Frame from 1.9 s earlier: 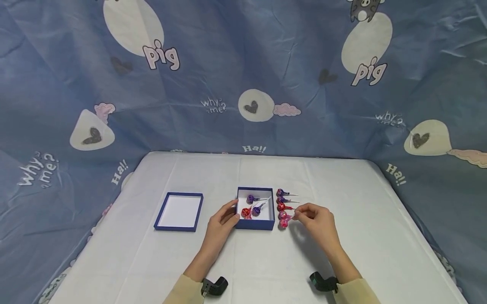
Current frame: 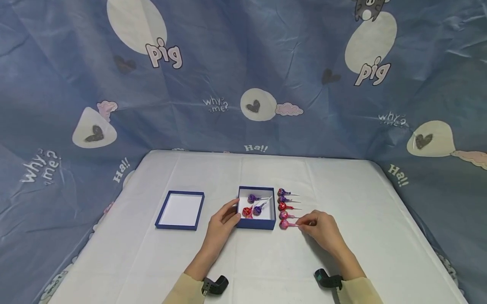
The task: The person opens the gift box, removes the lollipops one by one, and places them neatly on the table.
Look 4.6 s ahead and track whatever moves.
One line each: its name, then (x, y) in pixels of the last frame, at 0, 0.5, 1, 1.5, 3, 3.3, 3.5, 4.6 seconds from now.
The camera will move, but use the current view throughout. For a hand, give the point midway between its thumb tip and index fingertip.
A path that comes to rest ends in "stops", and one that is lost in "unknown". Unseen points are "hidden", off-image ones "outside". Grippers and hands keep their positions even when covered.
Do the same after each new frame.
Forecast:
right hand: (294, 226) (295, 225) (295, 225) (296, 215) (261, 201) stops

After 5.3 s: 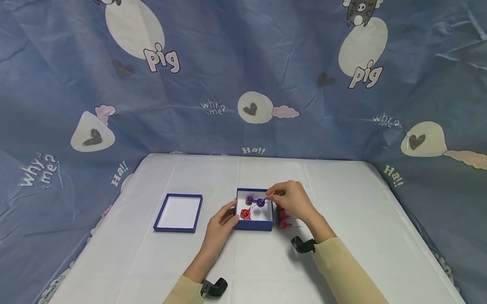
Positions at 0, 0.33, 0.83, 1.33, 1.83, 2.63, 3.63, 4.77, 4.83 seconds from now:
purple lollipop: (261, 202) (266, 196) (279, 191) (290, 191) (291, 194) stops
right hand: (263, 196) (268, 192) (282, 186) (293, 186) (295, 190) (297, 195) stops

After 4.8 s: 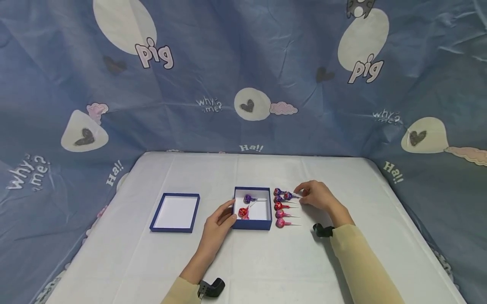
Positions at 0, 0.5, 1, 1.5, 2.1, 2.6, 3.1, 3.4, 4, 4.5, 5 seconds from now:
pink lollipop: (246, 218) (246, 218) (246, 218) (246, 218) (246, 218) (246, 218) (246, 217) (246, 217) (242, 215) (242, 210) (249, 200)
right hand: (293, 196) (291, 189) (270, 186) (256, 192) (246, 201) (248, 202) (248, 205) (249, 206) (248, 208) (249, 201) (259, 195)

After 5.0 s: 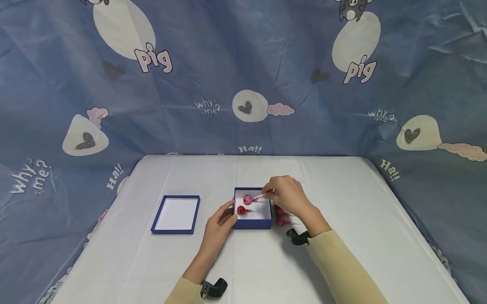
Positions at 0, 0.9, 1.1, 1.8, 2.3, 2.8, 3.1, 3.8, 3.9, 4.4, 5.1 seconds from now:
pink lollipop: (249, 199) (277, 190) (284, 193) (290, 199) (290, 200) stops
right hand: (258, 194) (288, 189) (292, 191) (301, 199) (299, 200) (300, 201) (299, 201) (298, 203) (299, 203) (298, 205) (297, 200)

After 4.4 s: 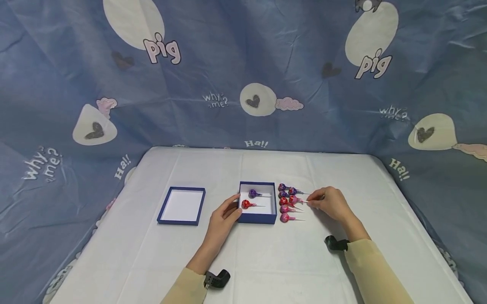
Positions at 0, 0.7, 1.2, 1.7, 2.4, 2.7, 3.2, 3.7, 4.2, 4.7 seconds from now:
right hand: (303, 202) (302, 197) (287, 194) (273, 192) (253, 194) (249, 196) (242, 201) stops

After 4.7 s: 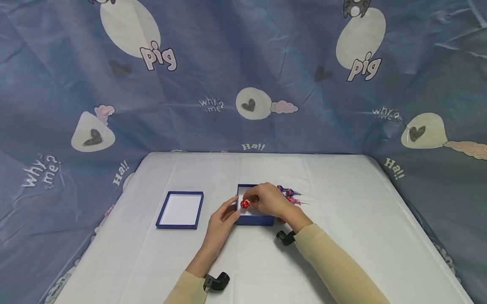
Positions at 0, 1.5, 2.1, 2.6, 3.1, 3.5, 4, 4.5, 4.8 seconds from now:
red lollipop: (246, 203) (281, 199) (290, 208) stops
right hand: (241, 203) (278, 199) (289, 208) (290, 210) (292, 210) (294, 205) (290, 196) (273, 191) (261, 191)

